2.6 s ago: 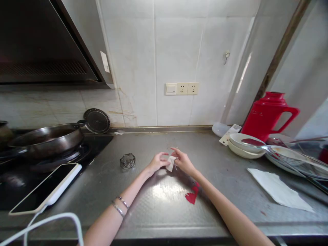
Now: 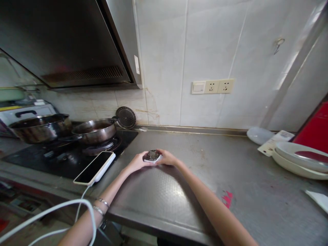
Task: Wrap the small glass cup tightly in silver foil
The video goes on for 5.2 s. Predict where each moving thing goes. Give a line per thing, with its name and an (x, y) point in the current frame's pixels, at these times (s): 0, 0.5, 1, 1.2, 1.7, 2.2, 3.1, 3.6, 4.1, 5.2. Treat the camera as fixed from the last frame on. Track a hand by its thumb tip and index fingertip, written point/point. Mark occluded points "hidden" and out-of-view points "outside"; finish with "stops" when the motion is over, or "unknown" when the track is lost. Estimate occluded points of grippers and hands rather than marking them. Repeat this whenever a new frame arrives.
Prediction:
small glass cup: (152, 156) (153, 156) (162, 154) (177, 153) (202, 160) stops
small folded white sheet: (154, 161) (154, 161) (162, 159) (177, 159) (202, 166) (200, 166) (200, 167) (201, 168) (201, 154) (202, 155)
left hand: (153, 165)/(151, 153) (153, 165)/(153, 153) (161, 163)/(161, 150) (176, 163)/(176, 150) (201, 171)/(199, 156) (200, 172)/(197, 156) (200, 173)/(197, 157) (197, 171)/(188, 150) (192, 148)/(191, 144) (201, 158)/(201, 159)
right hand: (155, 166)/(153, 151) (154, 166)/(154, 151) (162, 163)/(161, 150) (178, 162)/(176, 149) (202, 169)/(198, 154) (202, 171)/(198, 154) (200, 171)/(197, 155) (208, 166)/(209, 166) (212, 155)/(213, 155) (205, 157)/(204, 148)

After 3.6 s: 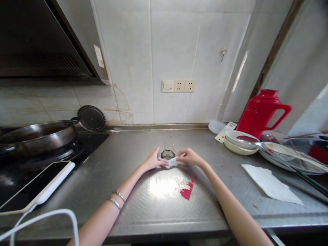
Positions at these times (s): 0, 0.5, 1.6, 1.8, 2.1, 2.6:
small folded white sheet: (171, 163) (169, 150) (170, 150) (171, 151) (168, 154) (167, 157)
left hand: (168, 166)/(161, 147) (160, 145)/(160, 141) (169, 153)/(170, 154) (169, 152)/(169, 153) (170, 162)/(163, 147) (172, 165)/(168, 151)
right hand: (176, 159)/(178, 159) (177, 149)/(179, 148) (172, 152)/(173, 144) (172, 151)/(173, 152) (173, 152)/(171, 152) (178, 163)/(171, 162)

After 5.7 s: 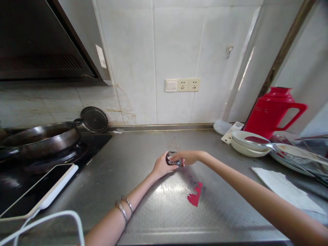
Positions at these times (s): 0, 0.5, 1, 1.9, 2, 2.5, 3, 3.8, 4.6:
small glass cup: (173, 159) (173, 159) (173, 159) (173, 159) (172, 159) (173, 159) (173, 159) (174, 159) (169, 151)
left hand: (177, 168)/(172, 154) (177, 168)/(173, 154) (178, 167)/(172, 154) (177, 167)/(173, 155) (177, 167)/(172, 154) (177, 168)/(173, 155) (177, 168)/(172, 153) (178, 169)/(172, 152) (164, 137)/(173, 143)

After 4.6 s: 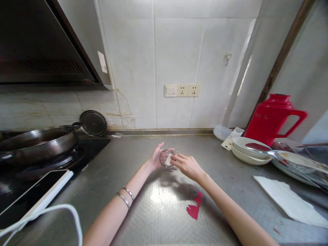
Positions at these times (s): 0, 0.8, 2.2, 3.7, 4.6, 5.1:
left hand: (163, 142)/(172, 149) (166, 144)/(171, 145) (174, 147)/(175, 153) (166, 147)/(171, 152) (163, 147)/(171, 151) (163, 146)/(171, 153)
right hand: (176, 164)/(171, 165) (176, 163)/(166, 155) (173, 165)/(169, 164) (173, 164)/(168, 163) (168, 165)/(167, 161) (175, 165)/(171, 164)

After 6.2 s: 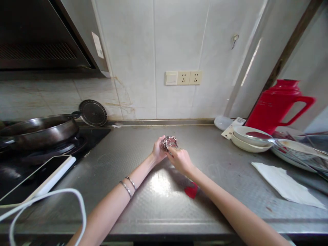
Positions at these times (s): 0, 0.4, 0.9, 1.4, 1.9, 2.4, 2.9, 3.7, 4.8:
left hand: (165, 136)/(174, 138) (160, 131)/(171, 139) (168, 137)/(169, 141) (165, 135)/(166, 137) (163, 135)/(168, 136) (166, 136)/(171, 141) (164, 135)/(169, 137) (164, 135)/(171, 139) (161, 131)/(169, 135)
right hand: (167, 153)/(168, 154) (171, 154)/(169, 155) (173, 155)/(169, 154) (168, 157)/(164, 152) (172, 154)/(169, 152) (173, 154)/(169, 155) (164, 155)/(162, 151) (174, 154)/(168, 154) (174, 154)/(167, 153)

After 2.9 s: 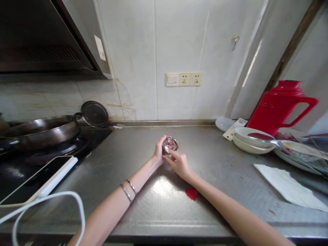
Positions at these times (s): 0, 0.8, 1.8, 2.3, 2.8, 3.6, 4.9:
right hand: (165, 156)/(163, 152) (175, 155)/(169, 155) (175, 155)/(168, 154) (175, 154)/(168, 153) (166, 154)/(164, 152) (177, 153)/(173, 154) (174, 154)/(170, 154)

